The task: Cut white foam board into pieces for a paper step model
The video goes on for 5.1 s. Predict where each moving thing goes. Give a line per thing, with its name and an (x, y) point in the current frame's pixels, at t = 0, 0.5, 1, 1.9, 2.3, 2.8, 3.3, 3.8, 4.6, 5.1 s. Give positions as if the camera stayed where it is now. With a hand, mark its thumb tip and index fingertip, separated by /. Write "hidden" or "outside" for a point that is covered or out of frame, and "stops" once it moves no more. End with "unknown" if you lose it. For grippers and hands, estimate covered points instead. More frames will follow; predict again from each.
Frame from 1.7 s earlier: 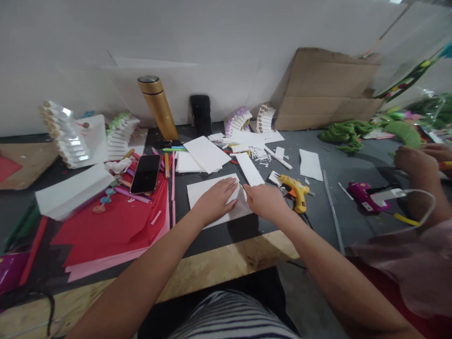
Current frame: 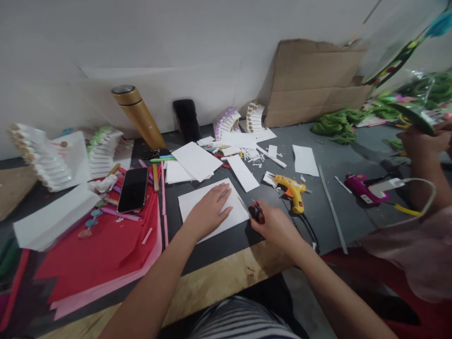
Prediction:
craft knife: (252, 211) (250, 206) (239, 187) (248, 177) (239, 186) (234, 188) (234, 190) (237, 194) (261, 190) (250, 197)
right hand: (254, 218)/(255, 212) (253, 210)/(256, 208) (240, 192)/(243, 191) (244, 182)/(247, 178) (242, 189)/(241, 187) (237, 189)/(234, 184) (236, 190)/(236, 189) (241, 198)/(239, 193) (261, 199)/(257, 194) (249, 205)/(246, 202)

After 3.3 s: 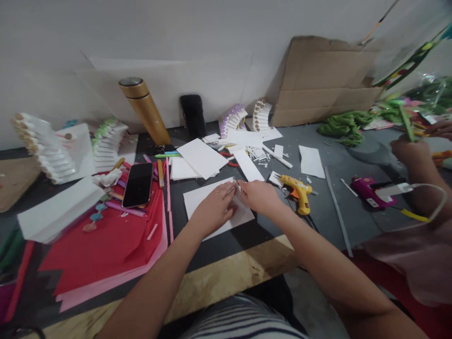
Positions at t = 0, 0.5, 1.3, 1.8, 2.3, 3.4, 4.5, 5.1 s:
craft knife: (240, 188) (243, 193) (267, 190) (256, 196) (255, 201) (253, 199) hidden (230, 226)
left hand: (233, 206)/(238, 189) (235, 206)/(238, 190) (237, 207)/(237, 190) (237, 206)/(237, 189) (237, 207)/(237, 190) (235, 206)/(239, 187) (201, 193)/(191, 177) (202, 193)/(196, 186)
right hand: (243, 189)/(241, 187) (248, 197)/(244, 192) (268, 198)/(263, 193) (255, 204)/(252, 201) (258, 205)/(257, 206) (239, 195)/(251, 196) unknown

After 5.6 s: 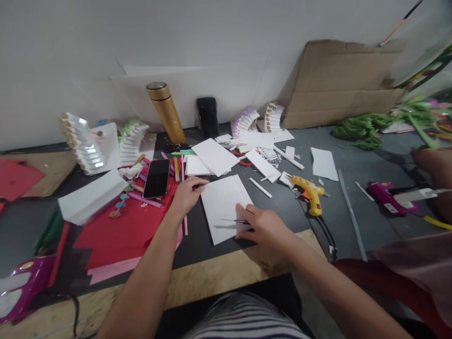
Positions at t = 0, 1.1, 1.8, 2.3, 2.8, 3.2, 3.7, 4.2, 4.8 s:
craft knife: (240, 222) (241, 221) (240, 221) (260, 195) (250, 202) (249, 203) (249, 203) (250, 202) (256, 215)
left hand: (203, 187)/(209, 184) (204, 186)/(212, 184) (227, 196)/(234, 194) (236, 201)/(238, 192) (237, 200)/(240, 187) stops
right hand: (238, 236)/(237, 207) (239, 234)/(236, 207) (239, 235)/(236, 207) (261, 204)/(253, 197) (247, 204)/(244, 202) (244, 203)/(241, 208) (244, 204)/(240, 205) (245, 206)/(242, 201) (250, 225)/(252, 205)

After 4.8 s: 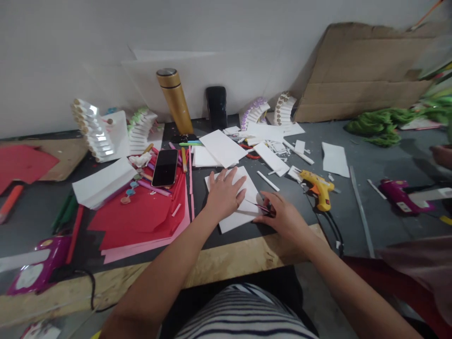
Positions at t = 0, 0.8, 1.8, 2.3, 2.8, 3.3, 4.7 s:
craft knife: (263, 207) (254, 180) hidden hidden (250, 191) (256, 199) (285, 213)
left hand: (244, 190)/(245, 178) (243, 188)/(239, 172) stops
right hand: (257, 217)/(259, 197) (256, 182)/(256, 185) (244, 178)/(241, 176) (247, 182)/(244, 183) (254, 191)/(250, 188) (265, 210)/(257, 197) (295, 234)/(286, 212)

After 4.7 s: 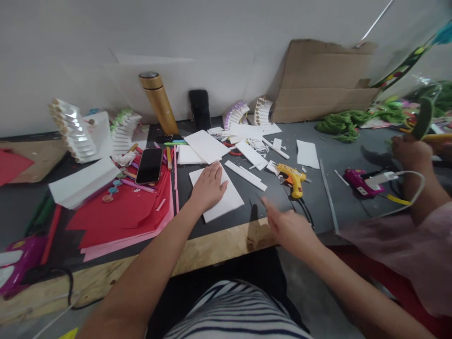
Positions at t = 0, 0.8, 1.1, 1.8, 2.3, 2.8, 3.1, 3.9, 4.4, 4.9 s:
white foam board stack: (215, 191) (217, 191) (218, 165) (207, 157) (205, 165) (215, 186) (219, 164) (215, 163) (220, 165) (220, 165)
craft knife: (263, 201) (238, 182) (250, 165) (235, 162) (233, 164) (246, 155) (256, 149) (251, 150) stops
left hand: (226, 181)/(222, 167) (225, 182)/(226, 166) (208, 169)/(194, 149) (197, 165)/(194, 159) (195, 164)/(195, 157) (203, 170)/(209, 170) (189, 160)/(209, 163) (203, 169)/(194, 160) (192, 167)/(202, 162) (193, 163)/(208, 161)
right hand: (271, 218)/(264, 200) (230, 186)/(239, 191) (237, 173)/(247, 180) (225, 167)/(230, 171) (222, 172)/(228, 174) (235, 161)/(235, 161) (243, 154)/(244, 153) (235, 160)/(246, 163) stops

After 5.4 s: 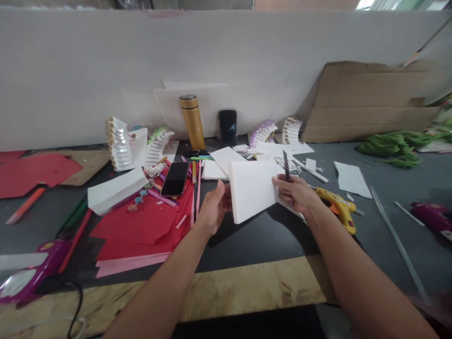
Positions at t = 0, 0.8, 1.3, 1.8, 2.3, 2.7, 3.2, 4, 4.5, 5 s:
white foam board stack: (255, 189) (261, 174) (262, 170) (263, 165) (247, 181) (246, 179) (248, 187) (246, 183) (238, 186) (240, 186)
craft knife: (287, 169) (294, 166) (299, 166) (300, 166) (293, 167) (297, 166) (294, 166) (297, 166) (290, 169) (283, 168)
left hand: (223, 180)/(243, 187) (233, 185)/(233, 197) (233, 186)/(233, 199) (228, 184)/(227, 194) (227, 183)/(222, 175) (221, 181)/(217, 176) (213, 185)/(222, 181) (207, 180)/(216, 169) (206, 176)/(208, 173) (219, 180)/(223, 178)
right hand: (272, 180)/(280, 180) (276, 175)/(287, 178) (280, 174)/(290, 176) (281, 172)/(292, 176) (272, 177)/(282, 179) (270, 181)/(284, 181) (273, 179)/(284, 182) (271, 182)/(285, 185) (264, 187)/(272, 186) (271, 177)/(277, 187)

